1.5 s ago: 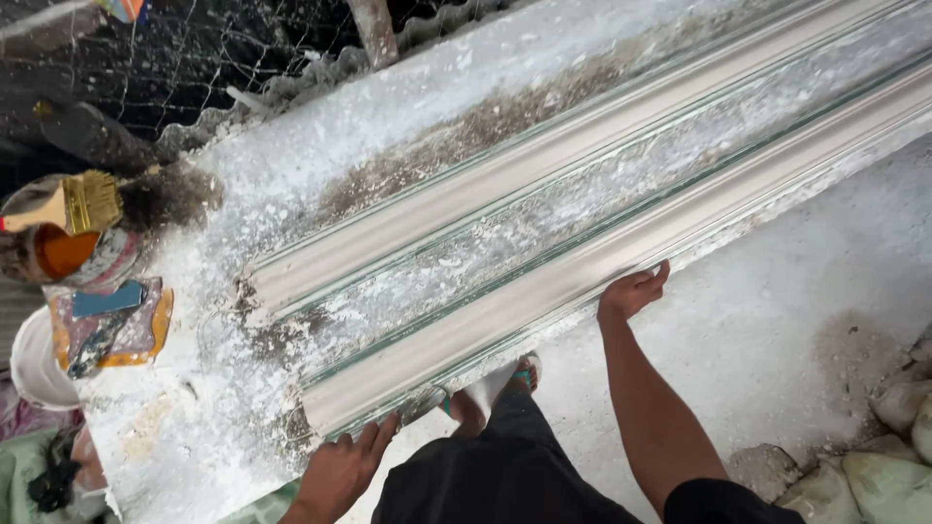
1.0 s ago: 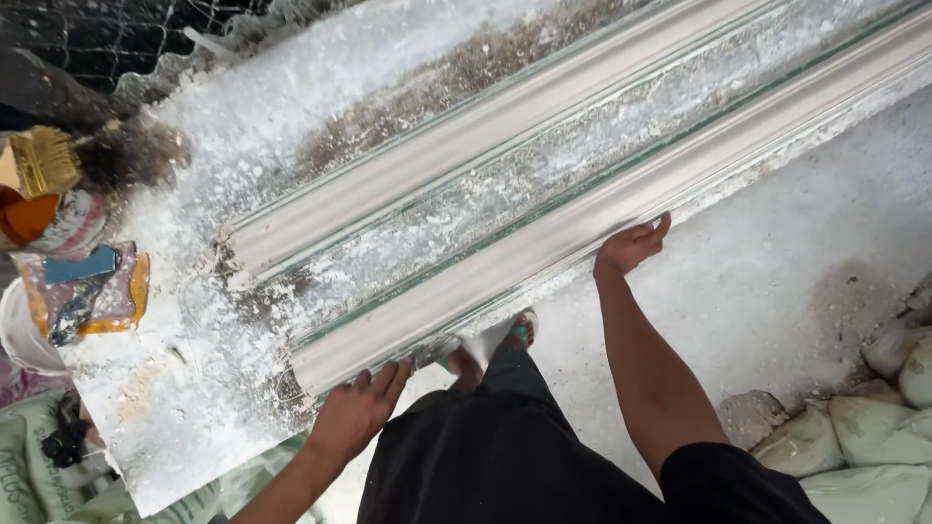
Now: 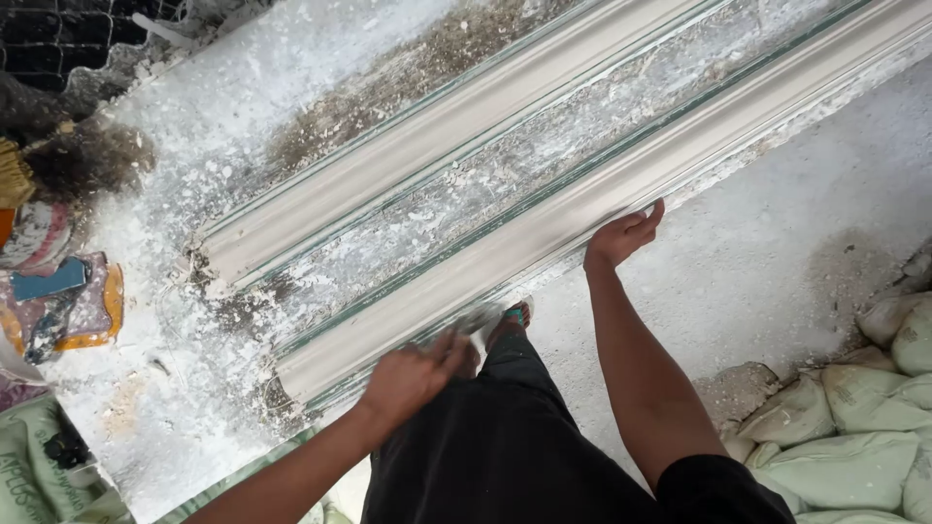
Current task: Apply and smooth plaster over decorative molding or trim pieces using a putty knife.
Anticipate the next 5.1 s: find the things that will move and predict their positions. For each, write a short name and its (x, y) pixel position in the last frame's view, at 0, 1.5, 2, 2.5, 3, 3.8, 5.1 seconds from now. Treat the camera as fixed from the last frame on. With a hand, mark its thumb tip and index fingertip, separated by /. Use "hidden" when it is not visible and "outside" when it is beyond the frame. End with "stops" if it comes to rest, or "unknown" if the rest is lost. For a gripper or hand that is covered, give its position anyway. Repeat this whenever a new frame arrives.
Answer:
metal putty knife: (463, 326) (527, 280) (531, 283) (486, 299) (532, 256) (556, 265) (611, 238)
left hand: (438, 365)/(460, 342) (505, 315)/(532, 288) (507, 317)/(531, 290) (460, 324)/(486, 303) (514, 285)/(518, 265) (540, 289)/(545, 275) (594, 260)/(597, 248)
right hand: (642, 212)/(661, 197) (625, 220)/(643, 200) (625, 220)/(640, 202) (623, 219)/(641, 201) (633, 212)/(657, 194) (756, 144)/(775, 134) (754, 150)/(776, 137)

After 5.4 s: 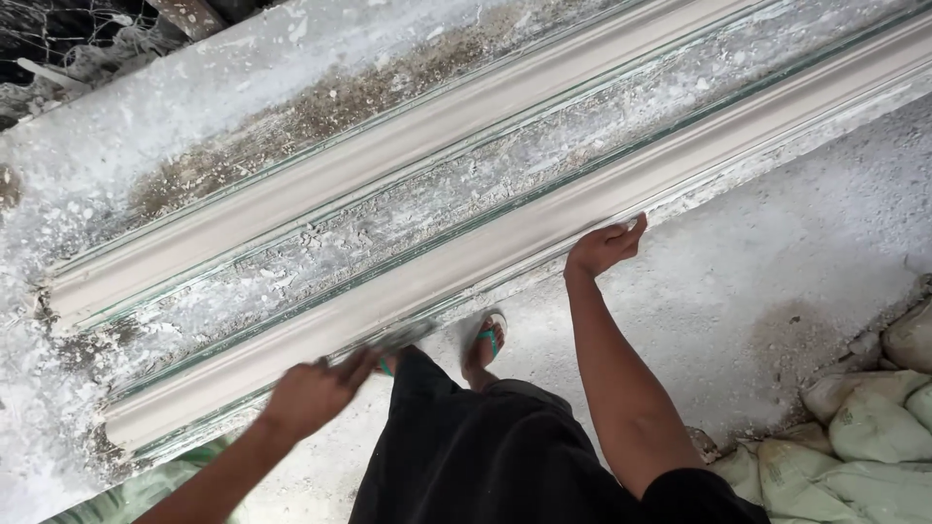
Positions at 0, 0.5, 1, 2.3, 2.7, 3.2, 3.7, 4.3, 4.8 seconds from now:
metal putty knife: (390, 342) (433, 326) (471, 308) (460, 310) (496, 285) (518, 268) (530, 261) (551, 251) (563, 256)
left hand: (340, 384)/(376, 345) (391, 360)/(424, 330) (437, 331)/(467, 310) (422, 343)/(450, 316) (465, 307)/(478, 295) (497, 282)/(504, 272) (510, 276)/(513, 267) (533, 270)/(534, 258) (545, 270)/(543, 262)
right hand: (624, 227)/(643, 212) (621, 226)/(642, 215) (617, 229)/(639, 217) (619, 230)/(639, 216) (615, 236)/(637, 220) (615, 236)/(637, 221) (615, 240)/(636, 223) (611, 239)/(631, 225) (649, 282)/(644, 290)

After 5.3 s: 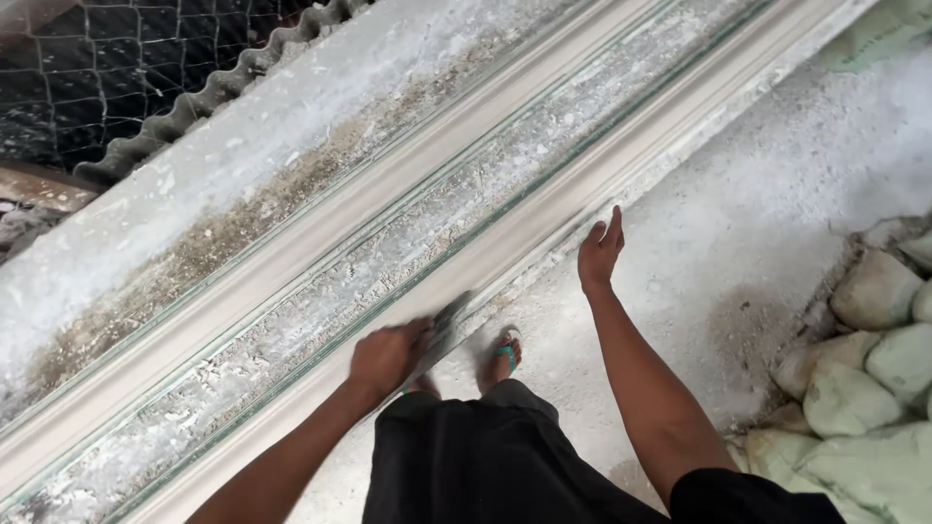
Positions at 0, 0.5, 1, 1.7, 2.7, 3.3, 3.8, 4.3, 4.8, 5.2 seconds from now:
metal putty knife: (443, 317) (454, 322) (459, 318) (466, 316) (463, 338) (518, 290) (536, 276) (525, 281) (478, 302) (466, 307)
left hand: (427, 340)/(429, 326) (435, 348)/(439, 333) (444, 345)/(441, 330) (453, 338)/(454, 323) (438, 372)/(448, 345) (493, 319)/(501, 297) (518, 302)/(520, 284) (494, 310)/(501, 294) (469, 321)/(467, 313) (442, 334)/(439, 322)
right hand: (601, 221)/(616, 205) (608, 216)/(627, 203) (612, 218)/(629, 203) (615, 216)/(634, 204) (611, 215)/(627, 201) (613, 211)/(630, 197) (609, 213)/(626, 198) (605, 229)/(618, 213) (592, 240)/(603, 220) (674, 190)/(674, 187)

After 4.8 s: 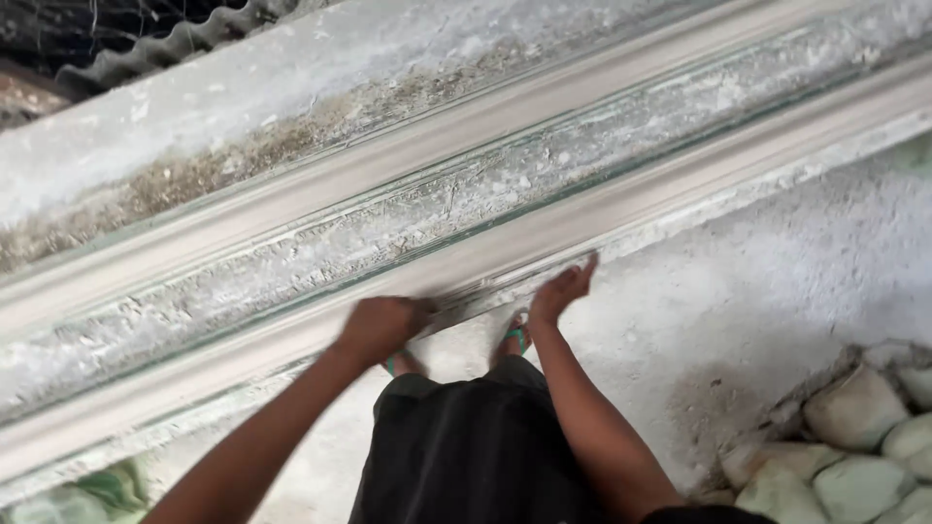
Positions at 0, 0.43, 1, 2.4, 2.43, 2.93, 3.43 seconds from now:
metal putty knife: (441, 304) (427, 306) (433, 310) (480, 320) (482, 314) (485, 313) (491, 315)
left hand: (426, 321)/(429, 312) (395, 327)/(398, 314) (395, 339)/(403, 316) (437, 343)/(461, 326) (447, 342)/(470, 323) (445, 339)/(471, 318) (469, 347)/(479, 315)
right hand: (576, 270)/(593, 253) (673, 241)/(674, 238) (676, 235)/(700, 222) (677, 242)/(705, 232) (678, 243)/(705, 232) (677, 240)/(702, 229) (664, 248)/(689, 232)

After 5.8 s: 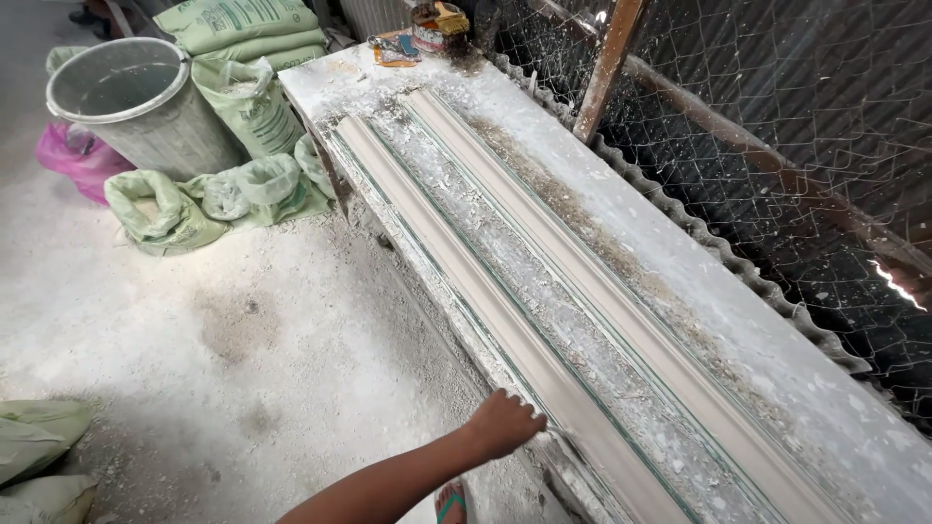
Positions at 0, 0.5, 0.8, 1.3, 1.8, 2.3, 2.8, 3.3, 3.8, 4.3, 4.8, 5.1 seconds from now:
metal putty knife: hidden (470, 455) (514, 430) (516, 411) (523, 409) (579, 502) (584, 521) (573, 506) (566, 505) outside outside outside
left hand: (523, 431)/(532, 420) (464, 486)/(461, 484) (503, 461)/(507, 455) (489, 417)/(488, 406) (503, 389)/(505, 384) (553, 479)/(560, 479) (562, 499)/(566, 499) (548, 482)/(558, 480) (545, 478)/(553, 476) (531, 502)/(544, 510) (543, 498)/(551, 505) (550, 515)/outside

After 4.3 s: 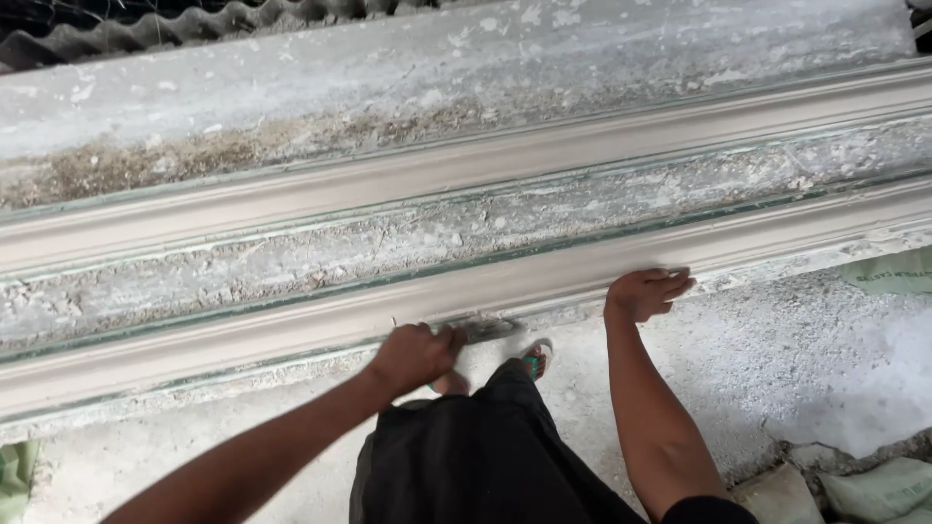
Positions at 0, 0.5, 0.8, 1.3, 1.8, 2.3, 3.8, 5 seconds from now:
metal putty knife: (478, 330) (477, 327) (494, 324) (507, 325) (528, 318) (488, 310) (472, 328) (571, 312)
left hand: (440, 349)/(450, 338) (439, 338)/(448, 332) (455, 336)/(467, 330) (473, 334)/(477, 333) (494, 323)/(502, 317) (461, 331)/(461, 319) (427, 346)/(456, 340) (536, 325)/(560, 321)
right hand: (667, 271)/(686, 268) (667, 270)/(686, 268) (666, 274)/(685, 272) (663, 274)/(683, 272) (673, 277)/(693, 275) (669, 277)/(689, 274) (651, 275)/(673, 275) (770, 257)/(784, 253)

